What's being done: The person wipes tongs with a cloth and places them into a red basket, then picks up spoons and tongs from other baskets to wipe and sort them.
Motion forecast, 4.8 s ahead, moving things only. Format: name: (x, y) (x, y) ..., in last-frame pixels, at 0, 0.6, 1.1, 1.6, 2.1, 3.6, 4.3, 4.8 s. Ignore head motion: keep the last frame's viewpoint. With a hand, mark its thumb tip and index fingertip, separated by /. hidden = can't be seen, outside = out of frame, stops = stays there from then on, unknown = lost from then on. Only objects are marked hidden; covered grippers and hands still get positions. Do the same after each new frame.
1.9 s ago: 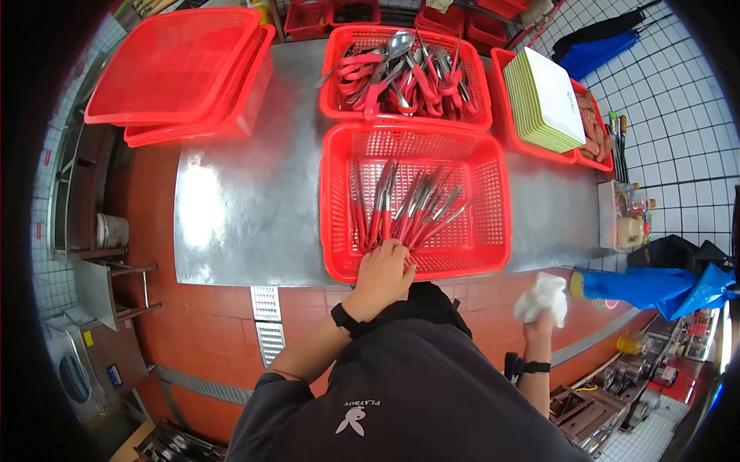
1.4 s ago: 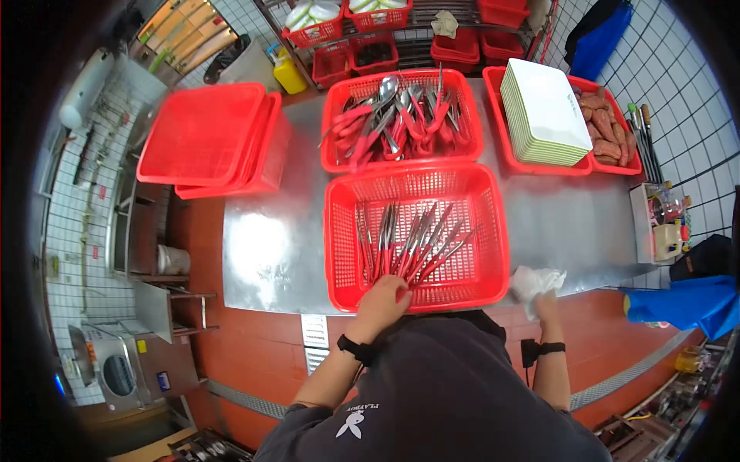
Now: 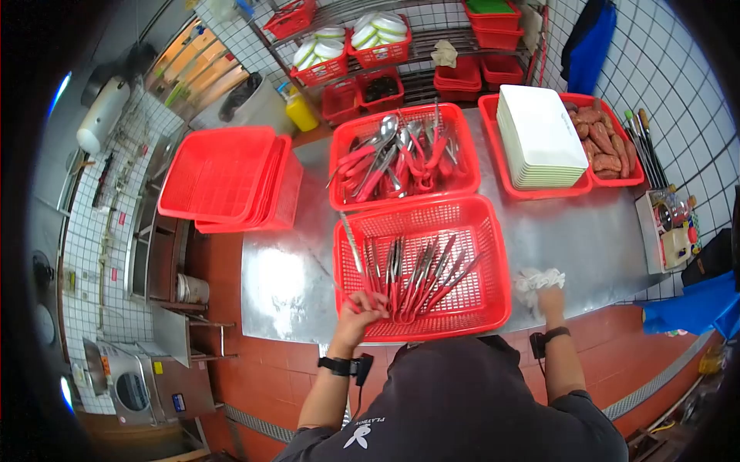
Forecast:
white cloth: (538, 284) (488, 266) (458, 279) (514, 216) (487, 274) (423, 292) (553, 269) (549, 271)
red-handled steel tongs: (357, 259) (414, 274) (485, 294) (466, 284) (483, 278) (434, 284) (392, 275) (392, 268)
left hand: (376, 314)/(367, 308) (408, 336)/(404, 334) (434, 345)/(449, 311) (419, 345)/(421, 337) (441, 330)/(441, 314) (384, 356)/(393, 342) (386, 319)/(381, 311) (420, 292)/(410, 286)
right hand: (536, 287)/(547, 290) (491, 293)/(492, 260) (462, 290)/(466, 261) (541, 212)/(542, 195) (494, 260)/(487, 244) (435, 287)/(426, 256) (563, 268)/(567, 260) (534, 283)/(553, 273)

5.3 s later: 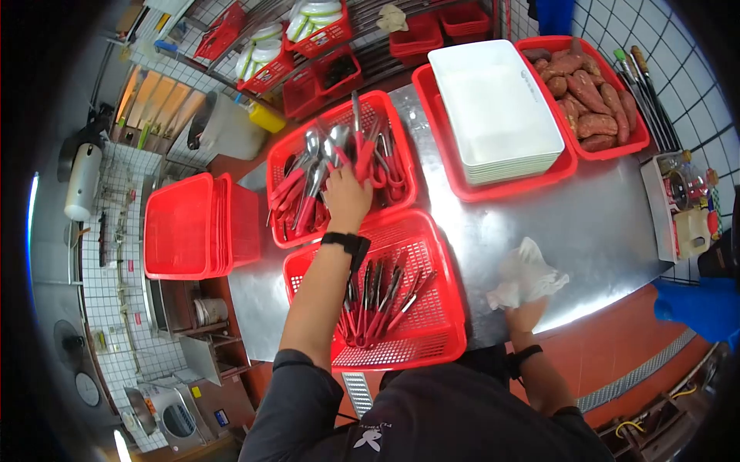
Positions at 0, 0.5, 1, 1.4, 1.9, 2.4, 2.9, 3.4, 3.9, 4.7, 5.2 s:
white cloth: (527, 277) (528, 276) (527, 274) (510, 282) (332, 340) (352, 338) (336, 364) (459, 281) (501, 325) (530, 298) (521, 275)
red-handled steel tongs: (363, 144) (359, 191) (278, 295) (298, 305) (386, 303) (389, 323) (407, 348) (394, 347) (372, 306) hidden hidden
left hand: (366, 180)/(350, 166) (342, 223)/(330, 225) (309, 340)/(308, 335) (317, 362)/(316, 360) (356, 381)/(349, 359) (364, 391)/(363, 371) (362, 421)/(364, 407) (359, 414)/(363, 397) (353, 350)/(340, 337) (331, 356)/(331, 353) (331, 357)/(332, 355)
right hand: (507, 296)/(529, 280) (509, 298)/(532, 280) (506, 295)/(531, 279) (527, 274)/(522, 256) (341, 361)/(338, 331) (356, 323)/(345, 308) (351, 368)/(349, 345) (498, 292)/(493, 265) (516, 329)/(518, 311) (525, 322)/(532, 301) (523, 331)/(521, 308)

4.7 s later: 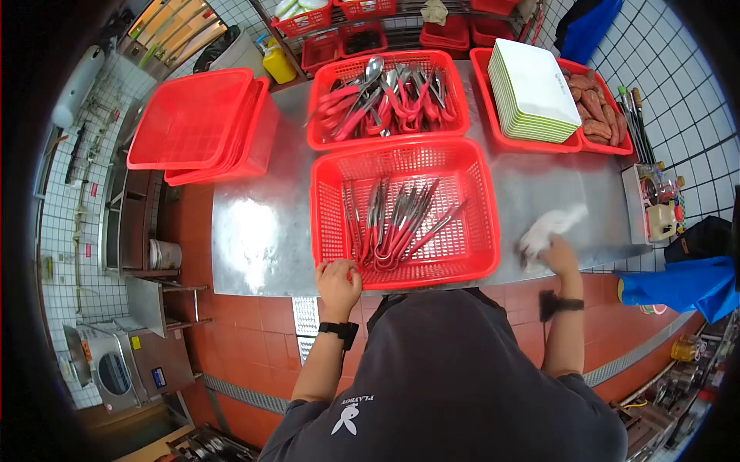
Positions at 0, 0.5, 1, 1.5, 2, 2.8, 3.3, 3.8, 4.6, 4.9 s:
white cloth: (549, 230) (548, 204) (552, 208) (533, 213) (530, 209) (379, 266) (399, 288) (400, 326) (543, 216) (482, 227)
red-handled steel tongs: hidden hidden hidden (442, 85) (425, 80) (408, 262) (408, 339) (395, 281) (473, 261) (492, 244)
left hand: (351, 270)/(352, 267) (353, 269)/(354, 267) (353, 269)/(354, 266) (418, 121)/(411, 104) (418, 101)/(390, 97) (415, 322)/(423, 293) (380, 371)/(378, 338) (387, 337)/(384, 299) (441, 307)/(432, 276) (484, 292)/(472, 253)
right hand: (546, 249)/(549, 235) (547, 252)/(545, 234) (599, 223)/(590, 223) (514, 253)/(521, 212) (509, 246)/(515, 210) (411, 288)/(415, 241) (413, 281)/(421, 260) (430, 341)/(429, 291) (569, 215)/(551, 204) (508, 240)/(482, 235)

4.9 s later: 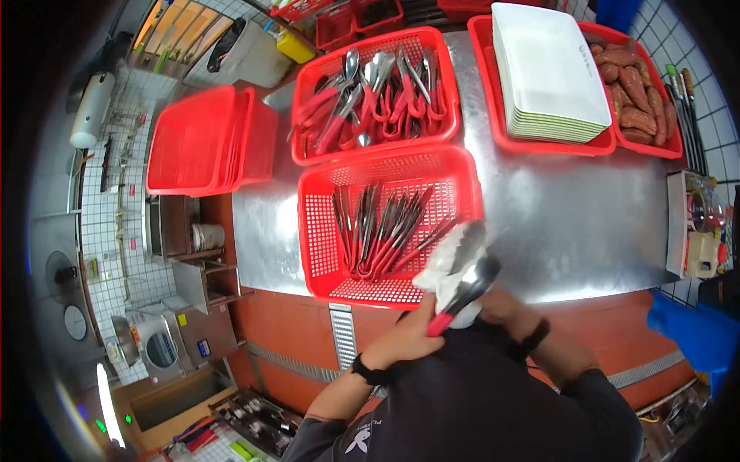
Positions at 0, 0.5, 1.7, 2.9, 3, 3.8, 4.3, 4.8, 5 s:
white cloth: (449, 268) (494, 222) (530, 249) (528, 247) (527, 246) (533, 245) (532, 245) (533, 239) (549, 253)
red-handled steel tongs: (460, 286) (488, 278) (419, 259) stops
orange-red-handled steel tongs: hidden hidden hidden hidden hidden (352, 106) (206, 162) (308, 224) (315, 215)
left hand: (438, 340)/(437, 292) (451, 320)/(453, 278) (403, 289)/(386, 258) (395, 280)/(385, 255) (394, 279)/(383, 253) (358, 146)/(344, 136) (162, 229)/(156, 210) (336, 269)/(348, 261) (341, 258)/(349, 258)
right hand: (473, 290)/(452, 273) (507, 214)/(495, 201) (506, 270)/(524, 254) (504, 269)/(528, 249) (504, 269)/(528, 250) (508, 261)/(525, 247) (507, 260)/(526, 245) (514, 252)/(529, 236) (562, 241)/(555, 228)

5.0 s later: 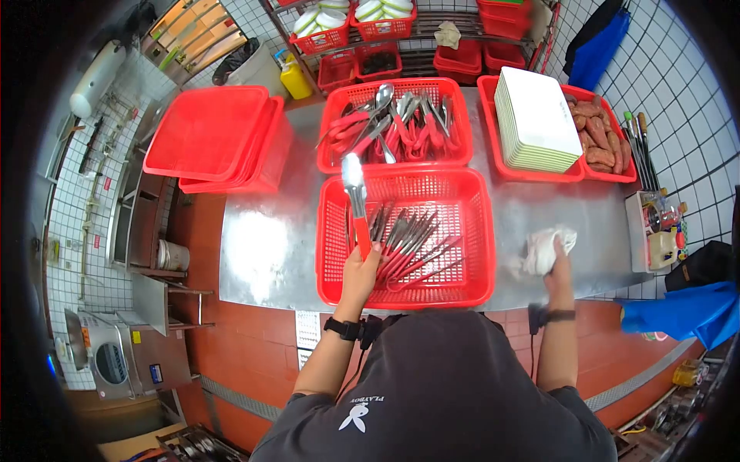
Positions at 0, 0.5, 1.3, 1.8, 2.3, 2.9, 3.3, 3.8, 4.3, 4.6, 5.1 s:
white cloth: (545, 251) (477, 238) (467, 244) (540, 232) (538, 255) stops
orange-red-handled steel tongs: (357, 206) (447, 234) (488, 268) (476, 274) (427, 261) stops
left hand: (379, 248)/(382, 252) (439, 284)/(438, 271) (457, 309)/(456, 302) (442, 315)/(446, 306) (414, 287)/(403, 283) (411, 291)/(406, 279) (410, 288)/(408, 271) (411, 285)/(405, 264) (399, 276)/(401, 267) (399, 275)/(402, 265) (410, 277)/(401, 262)
right hand: (555, 237)/(546, 232) (484, 231)/(479, 207) (487, 254)/(474, 237) (554, 223)/(545, 215) (532, 276)/(549, 262) stops

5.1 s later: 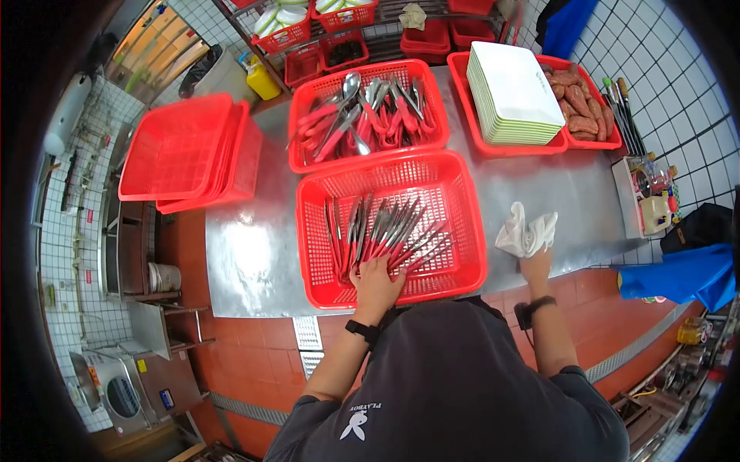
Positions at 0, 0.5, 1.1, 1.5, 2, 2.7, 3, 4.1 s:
left hand: (399, 270)/(388, 256) (398, 273)/(390, 257) (400, 280)/(382, 255) (398, 279)/(381, 250) (399, 279)/(380, 255) (400, 279)/(383, 256) (400, 277)/(384, 257) (391, 283)/(377, 267)

